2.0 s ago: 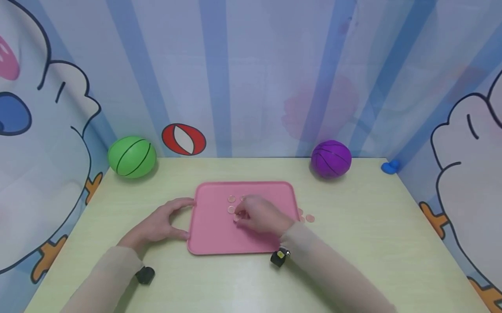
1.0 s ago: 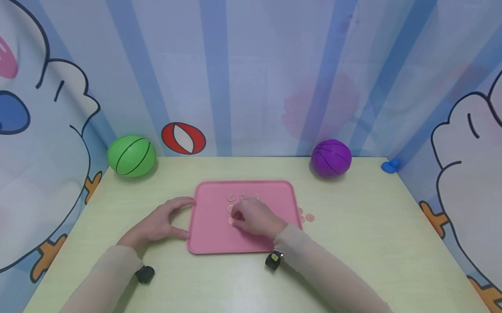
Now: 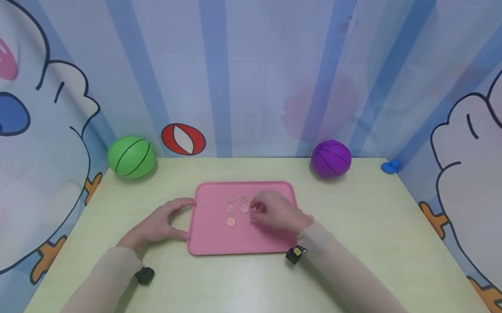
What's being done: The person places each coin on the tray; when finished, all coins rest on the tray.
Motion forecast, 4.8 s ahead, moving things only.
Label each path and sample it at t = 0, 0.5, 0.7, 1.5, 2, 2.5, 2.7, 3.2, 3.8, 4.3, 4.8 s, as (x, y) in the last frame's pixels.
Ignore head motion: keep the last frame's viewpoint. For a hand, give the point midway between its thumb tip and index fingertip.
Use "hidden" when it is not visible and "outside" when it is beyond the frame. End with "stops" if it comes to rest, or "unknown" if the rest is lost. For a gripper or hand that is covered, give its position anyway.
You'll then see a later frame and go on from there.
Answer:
right hand: (250, 208) (283, 200) (295, 199) (302, 210) (302, 211) (303, 211) (303, 211) (303, 212) (304, 213) stops

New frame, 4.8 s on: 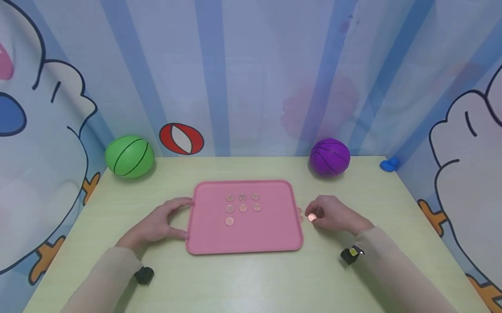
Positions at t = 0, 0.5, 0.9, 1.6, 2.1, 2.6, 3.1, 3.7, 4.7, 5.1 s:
small copper coin: (311, 217) (312, 218) (310, 212) (285, 209) (264, 212) (253, 215) (247, 220) stops
right hand: (305, 213) (306, 214) (303, 209) (281, 206) (261, 209) (250, 212) (245, 216) (243, 216) (245, 213) (260, 206)

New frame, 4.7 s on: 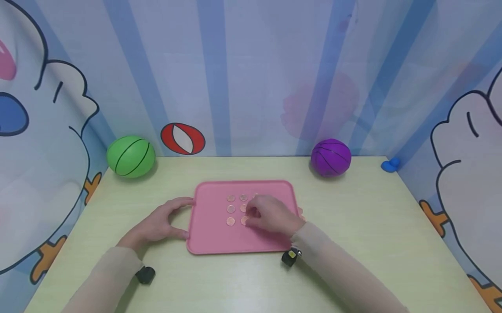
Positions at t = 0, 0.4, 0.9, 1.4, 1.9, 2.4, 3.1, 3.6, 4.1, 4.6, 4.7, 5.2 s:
right hand: (246, 213) (261, 206) (284, 200) (296, 202) (294, 204) (297, 205) stops

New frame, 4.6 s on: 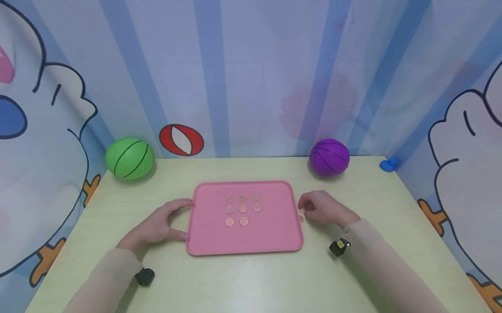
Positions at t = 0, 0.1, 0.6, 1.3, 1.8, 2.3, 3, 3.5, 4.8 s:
small copper coin: (302, 210) (302, 211) (303, 211) (305, 213) (306, 214) (308, 214) (309, 214) (303, 208) (268, 218)
right hand: (299, 207) (299, 207) (299, 208) (299, 208) (300, 208) (301, 210) (303, 211) (297, 206) (265, 214)

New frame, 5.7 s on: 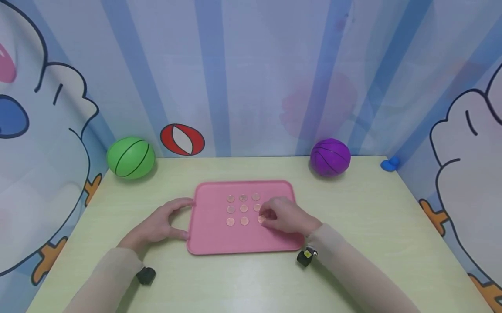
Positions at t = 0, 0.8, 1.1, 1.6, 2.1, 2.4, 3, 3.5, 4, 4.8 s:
right hand: (259, 215) (258, 215) (257, 215) (265, 210) (285, 203) (296, 204) (296, 212) stops

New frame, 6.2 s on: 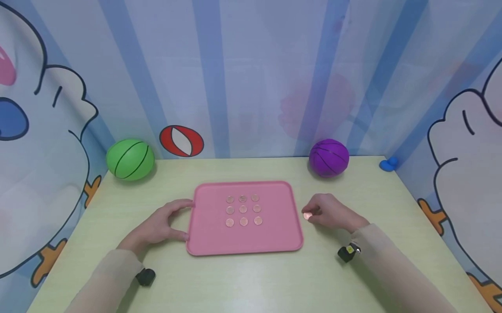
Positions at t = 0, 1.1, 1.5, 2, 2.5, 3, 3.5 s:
small copper coin: (307, 216) (296, 209) (278, 210) (256, 217) (238, 230) (233, 235) hidden
right hand: (301, 211) (291, 207) (274, 208) (254, 214) (237, 226) (233, 229) unknown

